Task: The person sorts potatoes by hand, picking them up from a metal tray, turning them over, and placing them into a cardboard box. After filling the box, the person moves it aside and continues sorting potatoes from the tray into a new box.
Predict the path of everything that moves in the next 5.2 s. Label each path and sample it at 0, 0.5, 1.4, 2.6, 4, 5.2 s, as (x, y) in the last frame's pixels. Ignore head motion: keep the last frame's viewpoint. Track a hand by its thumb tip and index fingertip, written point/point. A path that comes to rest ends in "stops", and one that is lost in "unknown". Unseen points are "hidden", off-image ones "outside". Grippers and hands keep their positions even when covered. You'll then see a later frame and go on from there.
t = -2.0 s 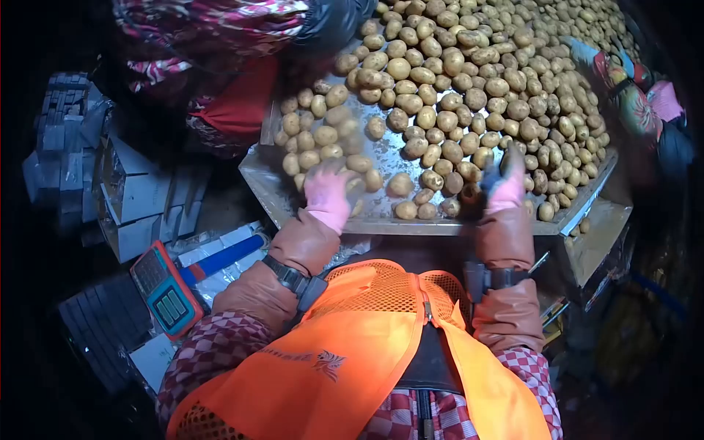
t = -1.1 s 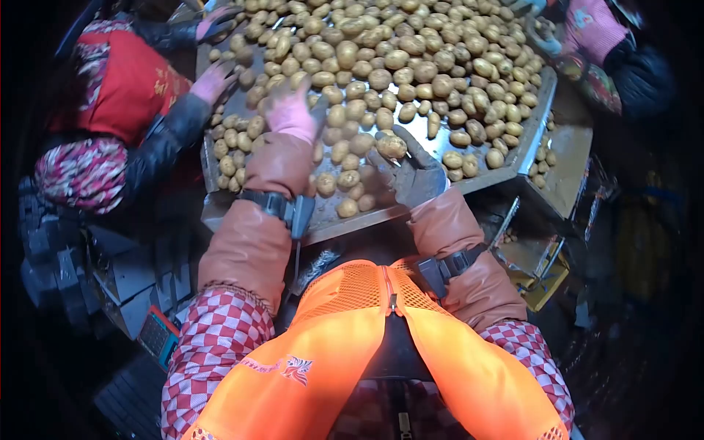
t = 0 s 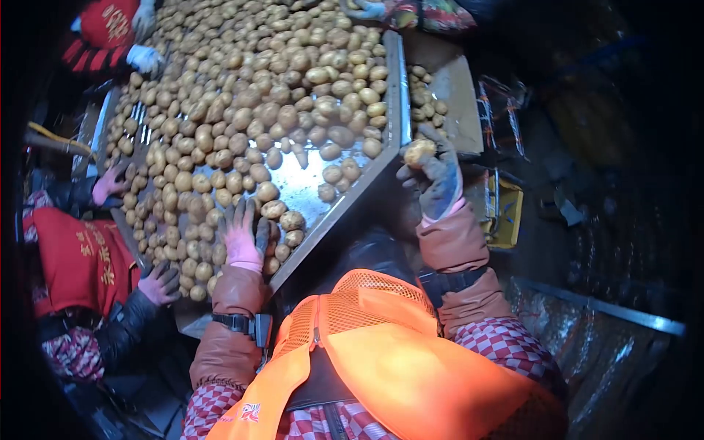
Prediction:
left hand: (264, 223)/(251, 200) (261, 224)/(250, 203) (215, 203)/(201, 192) (232, 256)/(215, 242) (220, 271)/(205, 252) (238, 269)/(222, 253)
right hand: (416, 157)/(421, 132) (535, 207)/(525, 203) (281, 229)/(274, 203) (294, 182)/(286, 160) (469, 110)/(462, 105) (249, 241)/(231, 232)

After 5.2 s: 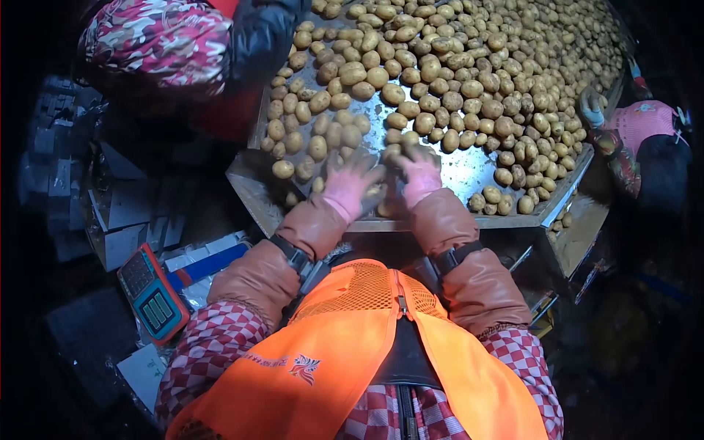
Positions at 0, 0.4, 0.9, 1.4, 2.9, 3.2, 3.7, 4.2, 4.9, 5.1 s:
left hand: (370, 187)/(372, 162) (397, 102)/(396, 86) (353, 161)/(358, 135) (381, 157)/(380, 133) (326, 143)/(339, 118) (339, 102)/(337, 103) (349, 99)/(336, 88) (387, 98)/(380, 85) (401, 115)/(401, 94) (404, 87)/(390, 70)
right hand: (404, 177)/(397, 156) (443, 187)/(440, 171) (438, 131)/(442, 111) (466, 176)/(468, 160) (437, 187)/(433, 166) (452, 187)/(446, 175) (539, 268)/(552, 270) (543, 214)/(530, 197) (431, 181)/(441, 167) (437, 183)/(444, 169)

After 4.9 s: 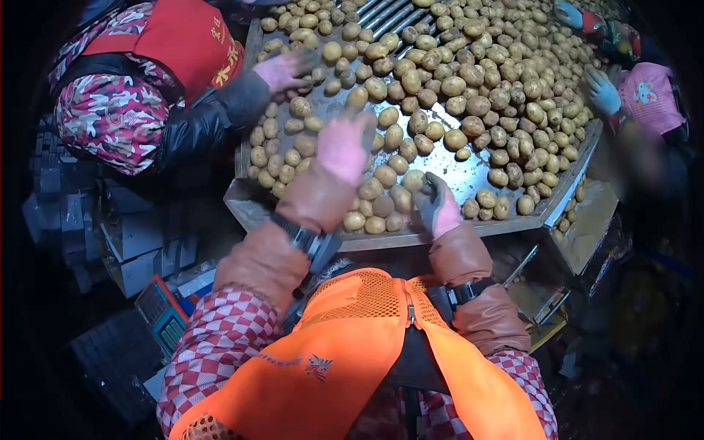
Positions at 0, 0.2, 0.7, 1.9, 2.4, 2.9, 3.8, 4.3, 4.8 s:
oval tan potato: hidden hidden hidden hidden hidden (483, 210) (483, 210) (552, 217) hidden
left hand: (371, 133)/(369, 109) (377, 97)/(361, 79) (396, 127)/(397, 123) (390, 166)/(388, 149) (309, 197)/(308, 177) (324, 166)/(318, 149) (297, 174)/(293, 171) (373, 122)/(365, 111) (368, 191)/(368, 162)
right hand: (418, 193)/(429, 175) (423, 195)/(431, 178) (450, 172)/(442, 158) (463, 172)/(460, 166) (431, 157)/(424, 134) (436, 205)/(430, 176) (394, 207)/(396, 175) (548, 218)/(535, 199) (472, 134)/(473, 107)

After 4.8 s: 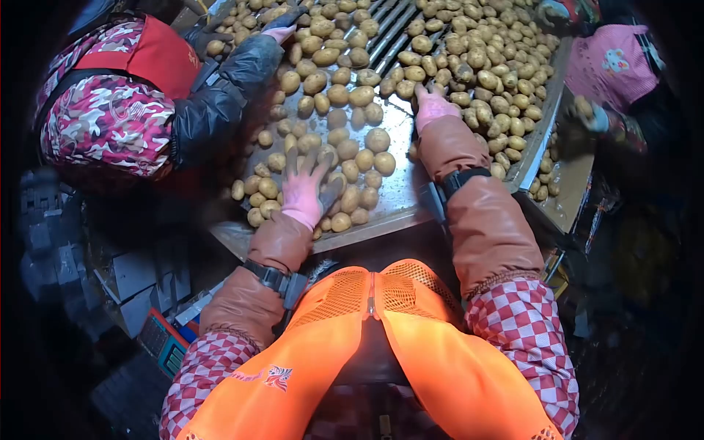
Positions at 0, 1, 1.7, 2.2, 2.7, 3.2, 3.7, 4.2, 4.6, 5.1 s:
left hand: (335, 184)/(331, 155) (318, 81)/(313, 70) (357, 149)/(355, 131) (344, 167)/(337, 135) (342, 165)/(339, 139) (387, 196)/(393, 173) (318, 166)/(311, 143) (339, 171)/(341, 152) (293, 175)/(293, 158) (321, 171)/(317, 155)
right hand: (426, 111)/(422, 86) (411, 161)/(408, 140) (541, 173)/(534, 166) (530, 206)/(540, 202) (477, 153)/(478, 128) (477, 161)/(475, 130) (462, 165)/(460, 132) (451, 161)/(459, 137) (452, 178)/(452, 146) (463, 156)/(465, 141)

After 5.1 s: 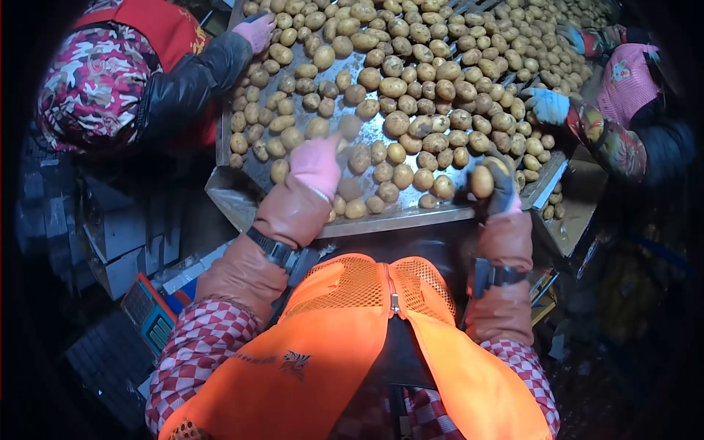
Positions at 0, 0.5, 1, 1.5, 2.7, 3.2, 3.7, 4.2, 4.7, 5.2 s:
brown blemished potato: hidden hidden hidden hidden hidden hidden hidden hidden (480, 158) (549, 284)
left hand: (343, 155)/(341, 136) (382, 131)/(383, 98) (330, 168)/(323, 139) (305, 167)/(302, 154) (339, 170)/(337, 154) (352, 186)/(351, 160) (300, 172)/(304, 158) (330, 118)/(325, 117) (333, 131)/(322, 119) (384, 171)/(380, 155)
right hand: (491, 166)/(494, 151) (526, 168)/(529, 158) (422, 136)/(427, 129) (426, 87)/(430, 72) (548, 173)/(543, 161) (391, 187)/(387, 169) (453, 107)/(457, 94) (438, 117)/(445, 105) (465, 162)/(494, 134) (554, 277)/(547, 269)

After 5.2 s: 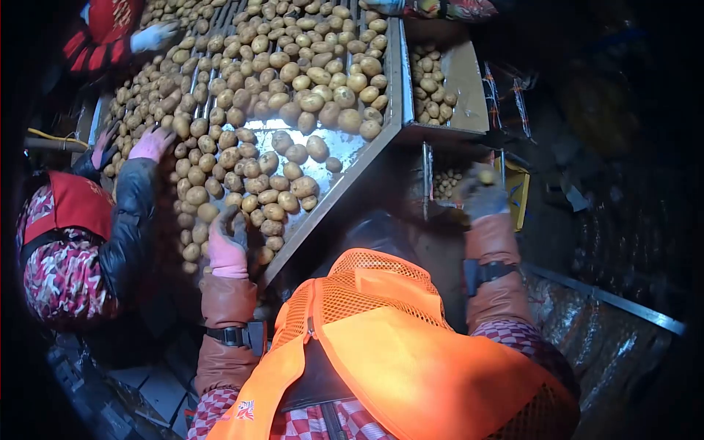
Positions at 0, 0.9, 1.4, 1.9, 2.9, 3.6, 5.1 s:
left hand: (242, 216)/(233, 207) (243, 207)/(237, 196) (225, 235)/(212, 217) (226, 204)/(216, 185) (200, 248)/(190, 237) (174, 205)/(170, 203) (231, 174)/(226, 161)
right hand: (486, 165)/(471, 165) (512, 73)/(501, 74) (333, 149)/(335, 139) (261, 217)/(252, 187) (280, 163)/(271, 141) (251, 209)/(245, 199) (291, 136)/(251, 150)

